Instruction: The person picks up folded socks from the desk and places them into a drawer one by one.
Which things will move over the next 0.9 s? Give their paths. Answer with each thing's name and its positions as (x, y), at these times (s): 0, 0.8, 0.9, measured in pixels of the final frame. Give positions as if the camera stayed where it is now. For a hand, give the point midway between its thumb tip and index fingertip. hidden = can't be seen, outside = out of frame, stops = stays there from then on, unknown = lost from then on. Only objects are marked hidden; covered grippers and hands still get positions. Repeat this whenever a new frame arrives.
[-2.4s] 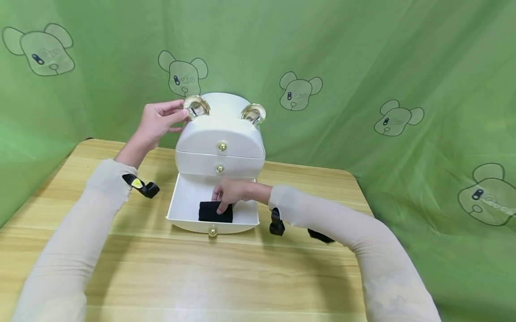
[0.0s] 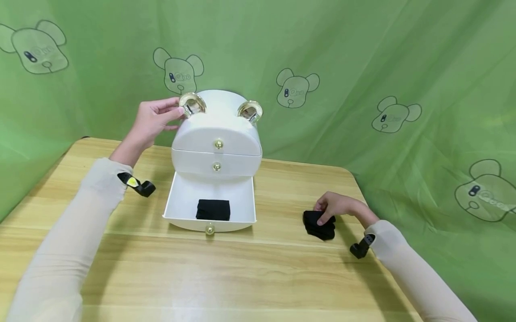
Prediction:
folded black sock: (318, 224) (313, 211) (311, 208)
right hand: (328, 220) (324, 205) (323, 201)

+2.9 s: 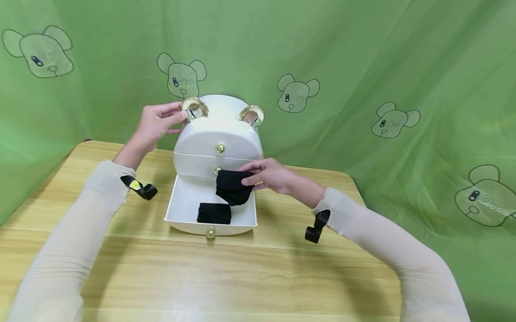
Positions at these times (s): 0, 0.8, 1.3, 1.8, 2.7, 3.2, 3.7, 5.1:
folded black sock: (234, 187) (225, 193) (219, 198) (222, 197) (220, 197) stops
right hand: (254, 178) (244, 188) (238, 193) (243, 191) (243, 189) (247, 188) (237, 189) (224, 234)

